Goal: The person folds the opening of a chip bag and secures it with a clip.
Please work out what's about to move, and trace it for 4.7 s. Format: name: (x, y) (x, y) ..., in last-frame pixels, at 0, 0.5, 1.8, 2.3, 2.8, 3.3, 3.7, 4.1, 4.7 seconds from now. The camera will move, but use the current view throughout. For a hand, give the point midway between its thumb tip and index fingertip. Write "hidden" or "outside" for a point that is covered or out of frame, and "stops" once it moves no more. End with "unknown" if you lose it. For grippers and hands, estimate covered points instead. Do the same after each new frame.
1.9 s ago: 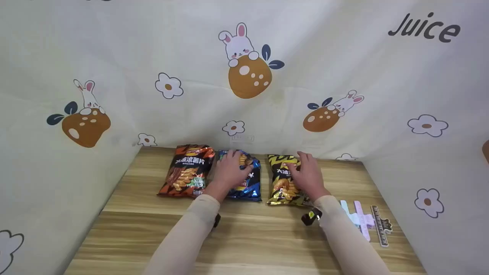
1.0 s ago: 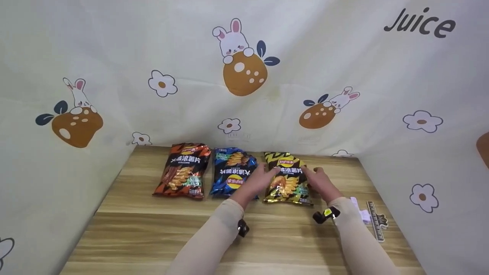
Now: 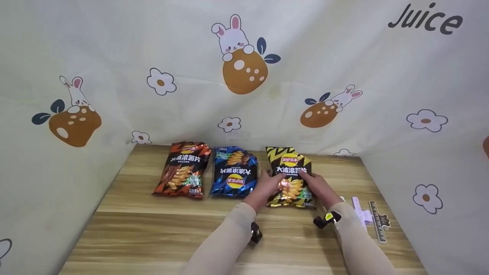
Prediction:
yellow and black chip bag: (290, 177) (290, 176) (284, 177) (275, 178) (268, 179) (262, 180) (261, 182) (260, 190) (258, 200)
left hand: (273, 173) (280, 175) (274, 174) (264, 174) (255, 176) (251, 177) (250, 178) (248, 187) (249, 198)
right hand: (297, 175) (293, 175) (287, 178) (278, 179) (271, 180) (265, 182) (263, 182) (262, 190) (260, 199)

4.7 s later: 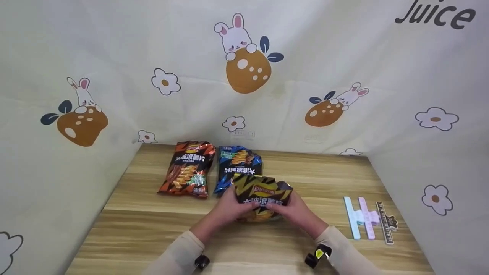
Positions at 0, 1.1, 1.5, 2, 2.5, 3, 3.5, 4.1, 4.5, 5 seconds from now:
left hand: (253, 197) (246, 185) (248, 180) (255, 182) (259, 184) (254, 186) (254, 184) (253, 184) (260, 182) (264, 183)
right hand: (264, 199) (265, 200) (264, 199) (265, 200) (265, 200) (267, 199) (280, 194) (283, 194) stops

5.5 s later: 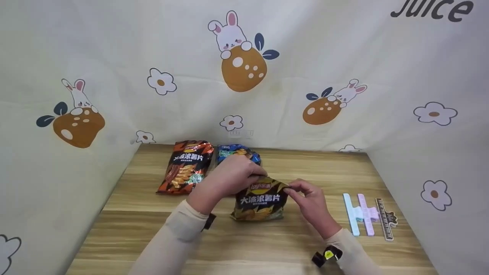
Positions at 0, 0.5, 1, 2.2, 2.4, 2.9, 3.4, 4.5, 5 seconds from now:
right hand: (282, 191) (282, 194) (279, 196) (279, 197) (277, 193) (277, 195) (278, 197) (280, 196) (311, 184)

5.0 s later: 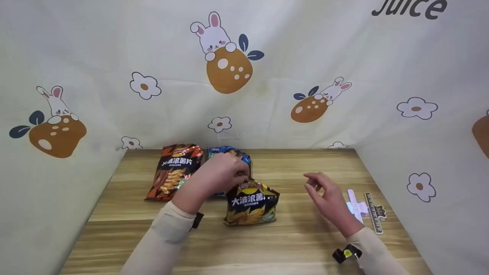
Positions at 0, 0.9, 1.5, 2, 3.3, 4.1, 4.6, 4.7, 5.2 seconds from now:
light blue bag clip: (343, 209) (343, 209) (342, 210) (341, 210) (306, 186) (279, 189) (271, 189) stops
right hand: (302, 183) (345, 205) (342, 209) (341, 208) (306, 186) (281, 189) (271, 189) stops

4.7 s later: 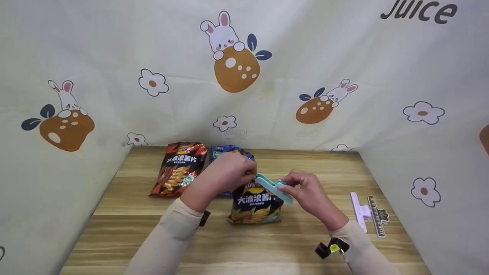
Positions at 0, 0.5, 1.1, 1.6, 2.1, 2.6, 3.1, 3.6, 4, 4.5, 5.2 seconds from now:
left hand: (251, 179) (251, 178) (245, 174) (246, 171) (247, 172) (248, 172) (250, 171) (244, 174) (241, 197) (244, 211) (244, 214)

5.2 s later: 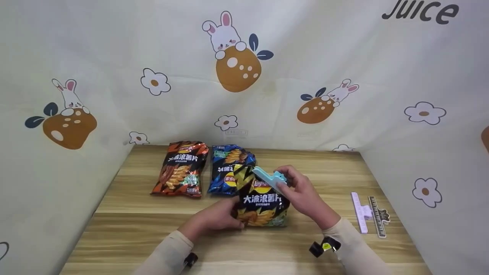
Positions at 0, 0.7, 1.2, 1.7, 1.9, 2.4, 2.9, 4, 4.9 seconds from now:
yellow and black chip bag: (262, 199) (267, 191) (271, 185) (275, 181) (277, 180) (283, 175) (291, 169) (305, 163) (310, 160)
light blue bag clip: (272, 180) (277, 170) (283, 162) (286, 160) (287, 158) (290, 154) (297, 149) (308, 144) (313, 143)
left hand: (245, 213) (246, 208) (248, 203) (253, 196) (256, 196) (263, 194) (274, 190) (291, 183) (297, 180)
right hand: (272, 180) (278, 167) (284, 159) (287, 156) (288, 155) (291, 149) (297, 146) (310, 142) (315, 141)

